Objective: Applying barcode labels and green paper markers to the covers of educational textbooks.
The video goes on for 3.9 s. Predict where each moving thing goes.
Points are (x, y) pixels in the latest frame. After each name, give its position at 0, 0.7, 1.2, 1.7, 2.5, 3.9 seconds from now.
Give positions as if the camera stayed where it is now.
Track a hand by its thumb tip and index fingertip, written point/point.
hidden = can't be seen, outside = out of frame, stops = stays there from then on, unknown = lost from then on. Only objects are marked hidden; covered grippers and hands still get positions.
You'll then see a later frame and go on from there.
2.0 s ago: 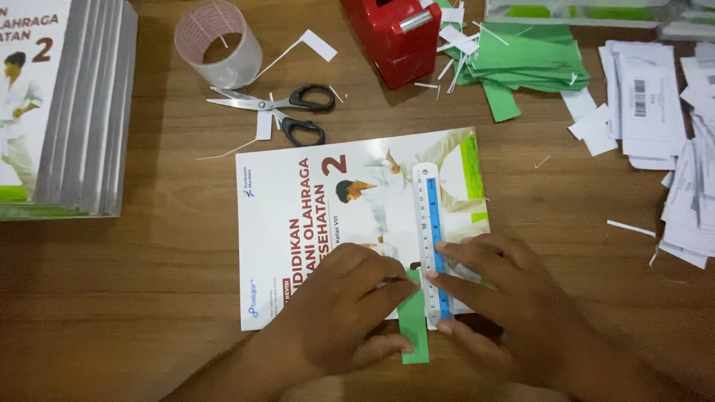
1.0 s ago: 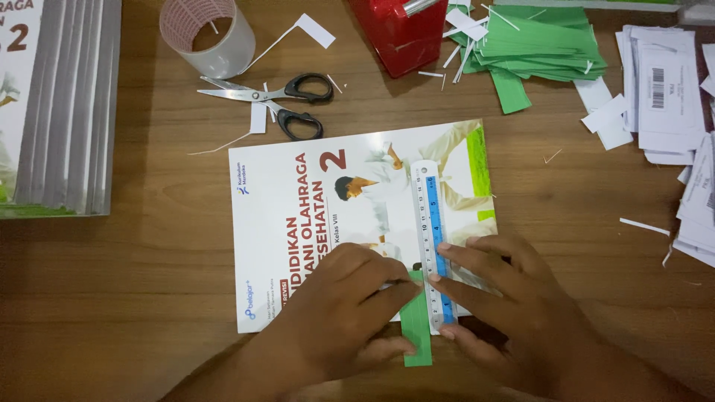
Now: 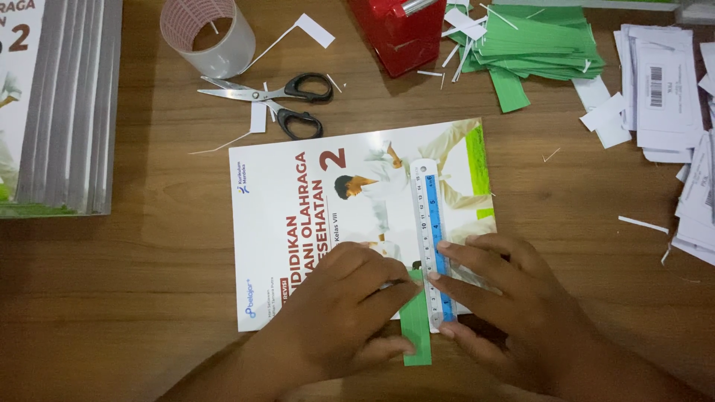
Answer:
white and blue ruler: (432, 245) (433, 244) (434, 244) (433, 248) (429, 246) (444, 222)
right hand: (447, 333)/(431, 280) (449, 329)/(433, 281) (479, 303)/(480, 229) (448, 328)/(445, 274) (439, 331)/(431, 279) (448, 294)/(442, 250)

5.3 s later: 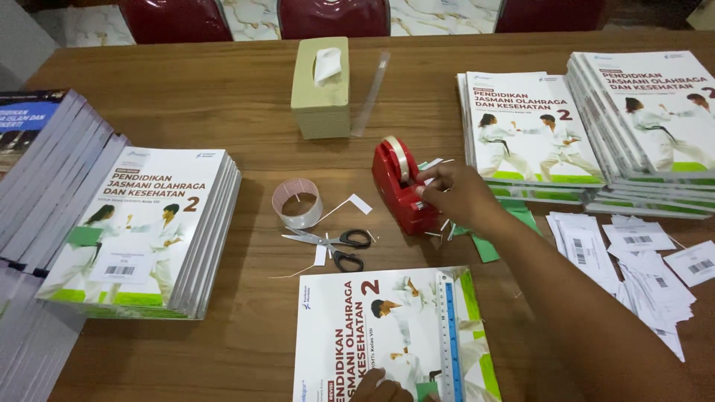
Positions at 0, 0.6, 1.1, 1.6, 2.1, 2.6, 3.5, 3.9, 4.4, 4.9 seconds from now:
green paper strip: (427, 392) (429, 391) (432, 396) outside outside outside stops
short piece of clear tape: hidden (438, 196) (441, 203) (445, 255) (441, 351) (448, 364) (423, 373) (421, 369) (422, 369) hidden
left hand: (429, 395)/(411, 399) outside/(438, 396) outside/(438, 399) outside/(430, 390) outside/(439, 391) outside/(442, 395) outside/(439, 394) outside/(438, 395) outside outside/(433, 398)
right hand: (423, 195)/(418, 178) (439, 206)/(441, 189) (439, 218)/(445, 193) (449, 270)/(445, 250) (449, 369)/(447, 369) (463, 370)/(449, 362) (448, 381)/(410, 362) (439, 379)/(407, 351) (439, 386)/(409, 347) (439, 384)/(414, 338)

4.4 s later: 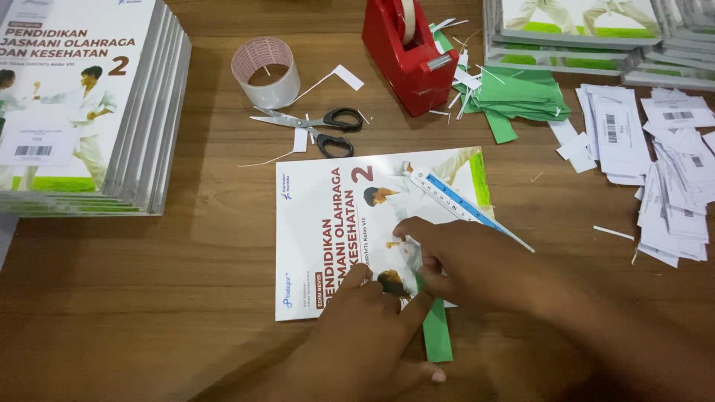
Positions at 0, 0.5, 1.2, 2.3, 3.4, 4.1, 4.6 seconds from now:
white textbook with karate cover: (383, 231) (383, 231) (383, 231) (383, 231) (389, 234) (378, 205) (379, 207)
green paper strip: (433, 317) (435, 318) (437, 320) (433, 320) (431, 264) stops
white and blue ruler: (468, 210) (468, 210) (468, 210) (468, 210) (524, 204) (576, 193) (576, 193)
left hand: (445, 378)/(427, 291) (445, 382)/(427, 287) (444, 379)/(432, 284) (443, 385)/(429, 286) (405, 284)/(396, 213) (398, 242)/(377, 181) (393, 242)/(376, 183)
right hand: (433, 275)/(403, 238) (434, 272)/(408, 229) (438, 274)/(415, 229) (430, 279)/(438, 239) (506, 220)/(505, 200) (461, 61)/(455, 63) (434, 64)/(442, 84)

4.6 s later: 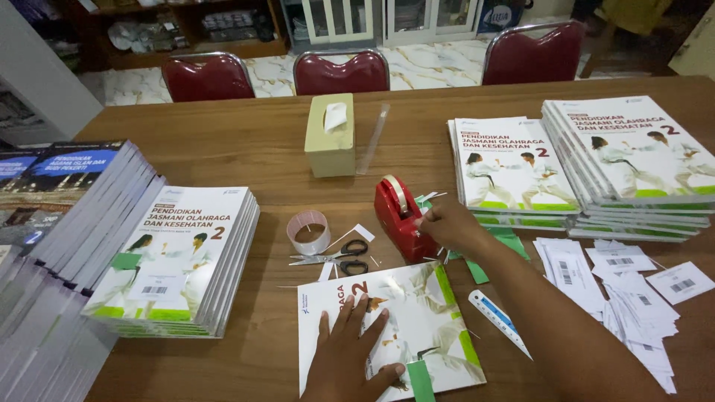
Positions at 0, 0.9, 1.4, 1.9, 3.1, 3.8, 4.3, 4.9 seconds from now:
long piece of clear tape: hidden (438, 249) (442, 248) (446, 251) (456, 315) outside outside outside
left hand: (402, 369)/(385, 314) (406, 242)/(418, 233) (416, 236)/(437, 238) (416, 232)/(436, 235) (433, 294)/(434, 295) (419, 389)/(425, 394) (426, 383)/(430, 383) (427, 377)/(422, 350)
right hand: (423, 226)/(430, 239) (452, 269)/(448, 261) (454, 265)/(448, 263) (460, 273)/(454, 271) (472, 343)/(464, 339) outside outside outside

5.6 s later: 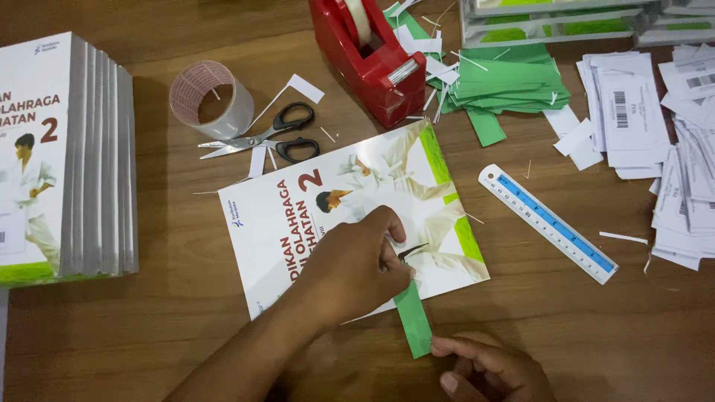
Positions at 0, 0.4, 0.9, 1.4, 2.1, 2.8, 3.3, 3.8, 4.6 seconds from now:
long piece of clear tape: (420, 313) (419, 313) (419, 311) (424, 318) (423, 319) (426, 327) (426, 327) (429, 330) (426, 323)
left hand: (402, 276)/(398, 245) (400, 279)/(397, 247) (400, 279)/(395, 262) (405, 370)/(420, 286) (390, 366)/(418, 307) (417, 322)/(424, 308) (425, 323)/(425, 318) (423, 323)/(428, 314) (428, 337)/(431, 334)
right hand: (448, 384)/(437, 345) (448, 384)/(435, 345) (448, 386)/(436, 347) (453, 375)/(438, 341) (451, 373)/(435, 341) (465, 371)/(441, 340) (466, 369)/(452, 319) (440, 366)/(444, 309) (435, 357)/(440, 303)

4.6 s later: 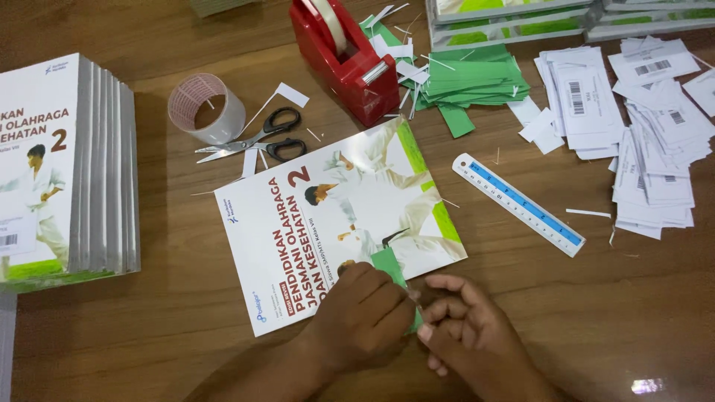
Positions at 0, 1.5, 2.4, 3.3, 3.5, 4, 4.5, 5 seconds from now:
white textbook with karate cover: (338, 222) (337, 229) (359, 307) (386, 295) (389, 307) (397, 311) (398, 313) (383, 334)
green paper strip: (398, 287) (391, 287) (382, 242) (383, 237) (395, 255) (391, 246) (386, 255) (399, 275)
left hand: (413, 308)/(414, 303) (366, 304)/(359, 278) (343, 251)/(336, 238) (373, 259)/(387, 211) (381, 273)/(398, 233) (417, 330)/(414, 261) (336, 320)/(315, 252) (282, 337)/(294, 292)
right hand: (425, 334)/(428, 285) (412, 321)/(422, 285) (402, 266)/(400, 274) (416, 261)/(407, 259) (432, 221)/(431, 213) (432, 230)/(421, 215) (428, 250)/(426, 216) (452, 280)/(434, 238)

